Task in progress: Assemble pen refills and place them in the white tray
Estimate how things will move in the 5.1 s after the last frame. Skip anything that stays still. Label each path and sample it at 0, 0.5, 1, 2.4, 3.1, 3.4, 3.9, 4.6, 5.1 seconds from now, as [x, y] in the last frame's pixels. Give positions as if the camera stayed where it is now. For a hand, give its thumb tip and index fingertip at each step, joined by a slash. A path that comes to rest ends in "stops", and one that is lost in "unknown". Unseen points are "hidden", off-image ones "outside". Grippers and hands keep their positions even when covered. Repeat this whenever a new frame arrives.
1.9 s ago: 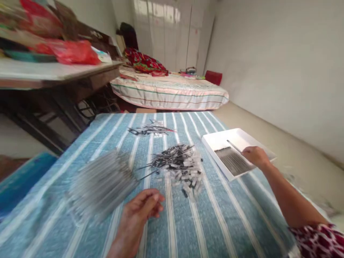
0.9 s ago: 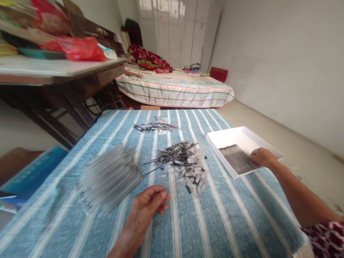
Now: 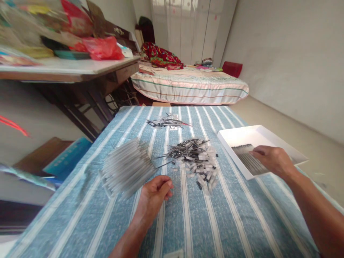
translucent pen barrel: hidden hidden hidden [151, 179] [152, 178] [155, 177] [156, 186] [154, 189] [158, 186]
thin black pen refill: [164, 164] [164, 164] [164, 164] [158, 170] [161, 164] [163, 163] hidden hidden hidden
left hand: [172, 182]/[171, 183] [149, 179]/[151, 177] [151, 182]/[150, 185] [155, 179]/[155, 177] [157, 179]/[156, 175] [159, 180]/[159, 176] [163, 183]/[163, 180] [159, 183]/[160, 176] [164, 185]/[167, 172]
right hand: [252, 153]/[253, 157] [194, 171]/[195, 175] [189, 176]/[190, 179] [168, 168]/[167, 170] [176, 158]/[173, 159] [179, 158]/[175, 157] [174, 163]/[172, 164] [199, 156]/[197, 157] [200, 165]/[197, 166]

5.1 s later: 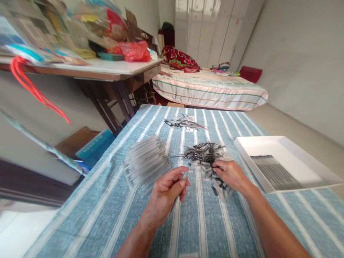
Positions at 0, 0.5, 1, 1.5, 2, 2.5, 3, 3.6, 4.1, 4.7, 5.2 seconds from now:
translucent pen barrel: [180, 182] [179, 182] [182, 179] [192, 183] [193, 186] [193, 188] [193, 191] [193, 192] [194, 192] [194, 188] [194, 186]
left hand: [186, 182]/[188, 170] [185, 180]/[185, 168] [187, 182]/[187, 170] [195, 190]/[196, 180] [196, 192]/[199, 185] [197, 195]/[198, 189] [198, 197]/[197, 192] [198, 197]/[198, 193] [200, 198]/[199, 194] [195, 195]/[197, 186] [193, 193]/[197, 187]
right hand: [217, 168]/[213, 169] [193, 167]/[194, 169] [191, 167]/[190, 167] [201, 178]/[200, 178] [200, 183]/[199, 184] [199, 186]/[199, 187] [200, 182]/[204, 193] [199, 182]/[206, 197] [198, 183]/[208, 196] [198, 184]/[206, 194] [198, 182]/[205, 192]

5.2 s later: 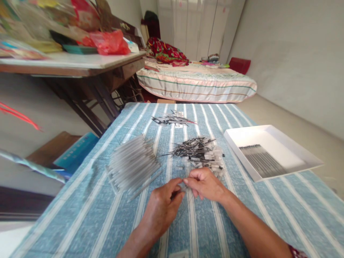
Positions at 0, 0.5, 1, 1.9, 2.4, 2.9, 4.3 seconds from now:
translucent pen barrel: [182, 186] [176, 186] [167, 186] [162, 179] [165, 180] [166, 182] [250, 158]
left hand: [181, 193]/[185, 186] [181, 188]/[176, 194] [171, 175]/[167, 180] [157, 172]/[157, 174] [161, 172]/[161, 175] [163, 173]/[162, 177] [186, 182]/[184, 182]
right hand: [185, 181]/[194, 190] [202, 167]/[207, 172] [200, 178]/[201, 181] [187, 192]/[188, 195] [183, 190]/[183, 195] [182, 190]/[182, 198] [253, 164]/[255, 171]

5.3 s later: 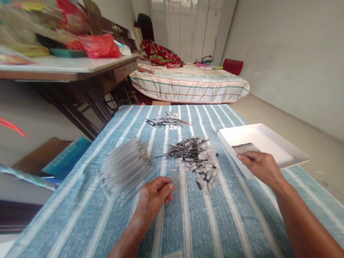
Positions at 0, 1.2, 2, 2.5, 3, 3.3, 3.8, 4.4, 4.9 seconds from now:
translucent pen barrel: hidden [160, 182] [166, 186] [169, 190] [161, 184] [162, 184] [168, 187] [176, 192] [177, 193]
thin black pen refill: hidden [193, 168] [185, 176] [183, 181] hidden hidden hidden hidden hidden
left hand: [173, 185]/[173, 186] [161, 185]/[162, 187] [166, 189]/[170, 191] [171, 195]/[173, 196] [164, 184]/[164, 182] [165, 185]/[166, 171] [171, 191]/[174, 178] [180, 198]/[186, 189] [180, 199]/[187, 189]
right hand: [239, 156]/[240, 162] [200, 166]/[199, 168] [197, 172]/[194, 176] [190, 179]/[186, 180] [201, 163]/[200, 164] [201, 184]/[203, 187] [195, 183]/[196, 189] [186, 188]/[184, 185] [186, 190]/[183, 189]

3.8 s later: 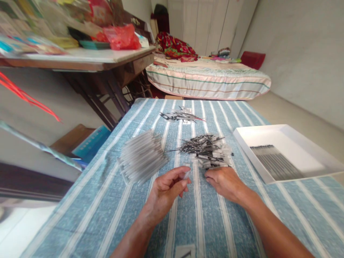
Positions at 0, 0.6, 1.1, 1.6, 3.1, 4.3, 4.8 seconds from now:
translucent pen barrel: [184, 179] [192, 186] [192, 187] [193, 189] [195, 190] [194, 187] [194, 190]
left hand: [187, 183]/[190, 171] [196, 192]/[202, 183] [195, 192]/[203, 184] [196, 194]/[204, 189] [196, 196]/[201, 196] [193, 194]/[199, 197] [190, 196]/[191, 199]
right hand: [208, 179]/[209, 185] [203, 182]/[200, 179] [202, 184]/[198, 183] [201, 187]/[197, 183] [199, 184]/[207, 196] [200, 183]/[207, 192] [199, 184]/[207, 193]

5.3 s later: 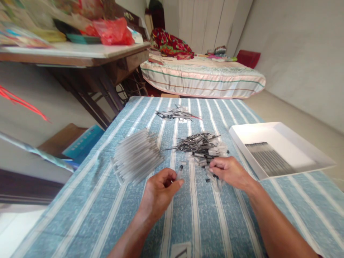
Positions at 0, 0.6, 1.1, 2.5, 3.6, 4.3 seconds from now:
translucent pen barrel: [178, 178] [175, 180] [175, 180] [172, 177] [171, 174] [172, 173]
left hand: [182, 180]/[176, 184] [180, 177]/[178, 176] [180, 177]/[177, 180] [176, 173]/[174, 175] [166, 168]/[164, 169] [167, 166]/[163, 168]
right hand: [210, 169]/[212, 173] [213, 178]/[211, 181] [210, 174]/[210, 173] [201, 173]/[201, 176] [197, 187]/[197, 189] [193, 185]/[191, 188]

